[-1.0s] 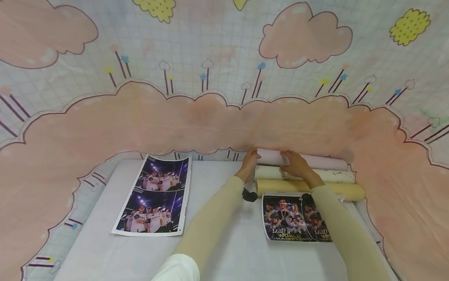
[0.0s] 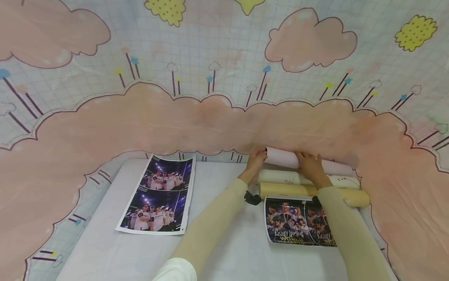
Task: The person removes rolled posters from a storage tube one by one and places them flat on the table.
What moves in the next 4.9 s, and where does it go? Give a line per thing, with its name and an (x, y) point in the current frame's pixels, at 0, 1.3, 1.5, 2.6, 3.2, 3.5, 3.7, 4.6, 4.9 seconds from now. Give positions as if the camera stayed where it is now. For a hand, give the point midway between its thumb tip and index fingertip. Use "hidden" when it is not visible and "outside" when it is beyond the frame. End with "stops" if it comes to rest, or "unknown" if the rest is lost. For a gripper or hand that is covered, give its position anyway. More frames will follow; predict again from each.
pink poster tube: (309, 162) (312, 166) (312, 169) (306, 190) (289, 203) (280, 208) (276, 211) (269, 216) (269, 215)
left hand: (262, 151) (253, 155) (251, 158) (236, 178) (219, 192) (211, 197) (208, 200) (203, 205) (203, 204)
right hand: (291, 160) (289, 164) (289, 167) (273, 185) (255, 199) (246, 204) (243, 207) (237, 211) (238, 211)

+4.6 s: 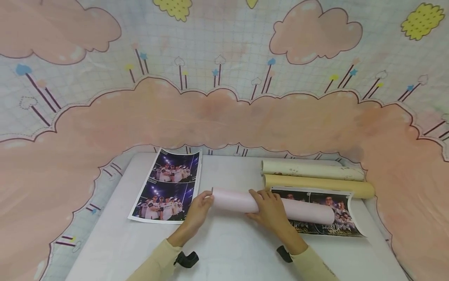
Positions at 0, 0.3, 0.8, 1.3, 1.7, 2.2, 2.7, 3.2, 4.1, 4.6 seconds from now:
pink poster tube: (274, 207) (274, 206) (275, 206) (275, 207) (276, 207) (282, 208) (285, 208) (286, 208) (287, 208) (292, 207)
poster of a team lifting a trophy: hidden (212, 194) (209, 195) (206, 201) (206, 201) (206, 200) (205, 200) (206, 197) stops
left hand: (210, 196) (209, 195) (203, 193) (201, 194) (199, 193) (191, 191) (188, 191) (182, 186) (185, 188) (178, 187)
right hand: (243, 202) (243, 202) (245, 202) (243, 204) (245, 204) (250, 206) (253, 205) (255, 204) (256, 205) (262, 204)

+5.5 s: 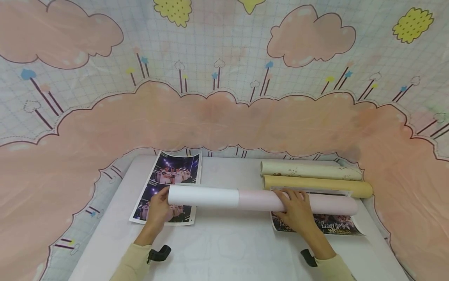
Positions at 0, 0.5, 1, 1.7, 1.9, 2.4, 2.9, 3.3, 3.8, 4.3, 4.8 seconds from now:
pink poster tube: (298, 203) (302, 203) (304, 204) (310, 202) (313, 202) (321, 198) (327, 183) (330, 173) (324, 169) (320, 169) (319, 164)
poster of a team lifting a trophy: (204, 197) (204, 197) (203, 196) (200, 196) (195, 192) (187, 187) stops
left hand: (169, 188) (169, 188) (163, 188) (152, 190) (146, 190) (139, 191) stops
right hand: (269, 201) (272, 202) (275, 202) (282, 201) (286, 200) (294, 195) (299, 181) (302, 172) (296, 167) (293, 168) (293, 163)

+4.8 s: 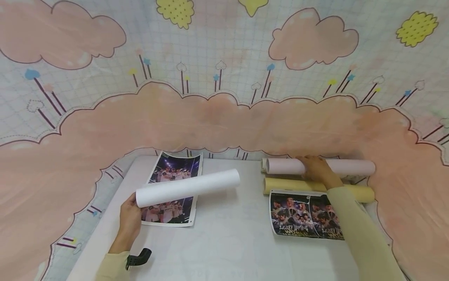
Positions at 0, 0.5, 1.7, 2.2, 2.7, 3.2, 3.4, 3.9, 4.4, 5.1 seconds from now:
pink poster tube: (321, 167) (317, 169) (315, 176) stops
poster of a team lifting a trophy: (188, 188) (188, 189) (191, 191) (198, 188) (215, 198) (227, 208) (229, 209) (233, 210) (232, 206) (232, 193)
cream floral poster tube: (309, 173) (308, 158) (309, 163) stops
left hand: (139, 192) (138, 194) (142, 192) (147, 188) (165, 188) (180, 182) (182, 179) (189, 176) (186, 165) (204, 188)
right hand: (294, 166) (290, 168) (290, 169) (282, 168) (267, 172) (250, 190) (244, 196) (236, 207) (235, 206) (234, 195)

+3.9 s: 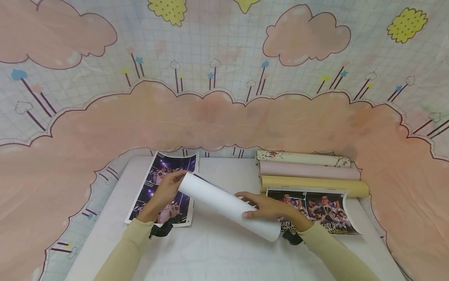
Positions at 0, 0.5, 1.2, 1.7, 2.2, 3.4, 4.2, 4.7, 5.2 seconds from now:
poster of a team lifting a trophy: (230, 208) (230, 203) (229, 191) (229, 188) (222, 197) (226, 196) (228, 193) (231, 196) (233, 197)
left hand: (186, 175) (182, 164) (201, 187) (216, 193) (212, 191) (213, 195) (198, 192) (193, 189) (198, 191)
right hand: (233, 204) (232, 203) (232, 192) (230, 193) (225, 197) (238, 197) (255, 192) (258, 196) (257, 191)

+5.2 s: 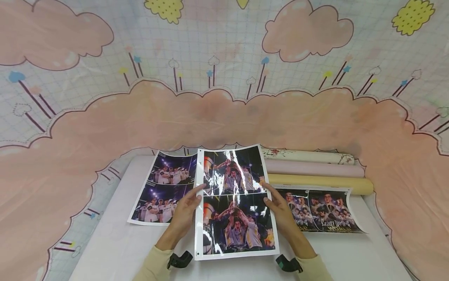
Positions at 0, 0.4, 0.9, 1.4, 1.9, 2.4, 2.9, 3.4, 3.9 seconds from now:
poster of a team lifting a trophy: (234, 196) (236, 197) (238, 198) (238, 199) (236, 201) (234, 198) (232, 192) (229, 186) (227, 184)
right hand: (259, 190) (260, 191) (261, 191) (262, 190) (262, 193) (258, 193) (256, 188) (252, 184) (249, 182)

